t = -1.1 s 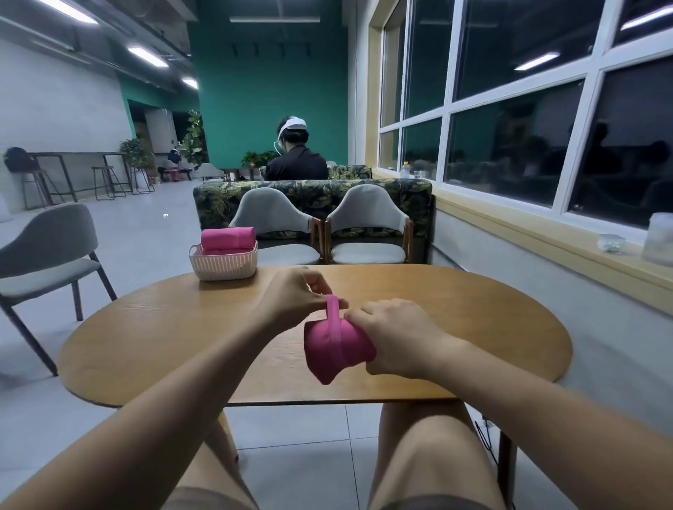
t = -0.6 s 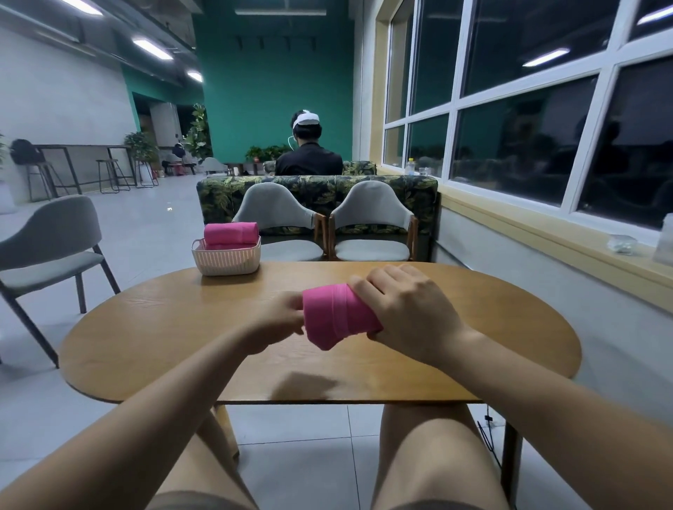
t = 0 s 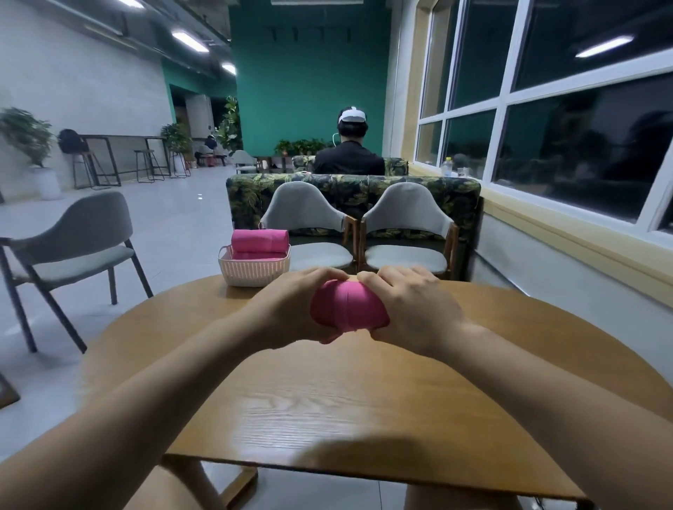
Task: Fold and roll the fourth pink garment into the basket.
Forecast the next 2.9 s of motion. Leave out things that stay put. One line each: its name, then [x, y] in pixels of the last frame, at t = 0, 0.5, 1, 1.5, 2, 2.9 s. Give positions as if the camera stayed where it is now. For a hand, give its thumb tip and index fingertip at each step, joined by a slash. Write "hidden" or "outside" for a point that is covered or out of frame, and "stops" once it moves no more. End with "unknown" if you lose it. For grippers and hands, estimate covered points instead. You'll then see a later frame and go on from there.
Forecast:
rolled pink garment: [349, 305] [277, 248] [257, 244] [254, 249] [290, 264] [317, 279]
white plastic basket: [256, 269] [256, 269] [256, 269] [258, 268] [304, 294] [327, 309]
rolled pink garment: [260, 241] [260, 241] [260, 241] [267, 239] [323, 270] [337, 285]
left hand: [336, 334]/[345, 276] [263, 264]/[261, 233] [235, 254]/[232, 234] [225, 235]/[229, 243] [273, 238]/[280, 251] [328, 260]/[329, 247]
right hand: [375, 327]/[366, 279] [307, 269]/[295, 232] [274, 246]/[277, 231] [286, 225]/[288, 239] [344, 252]/[329, 270] [330, 254]/[342, 245]

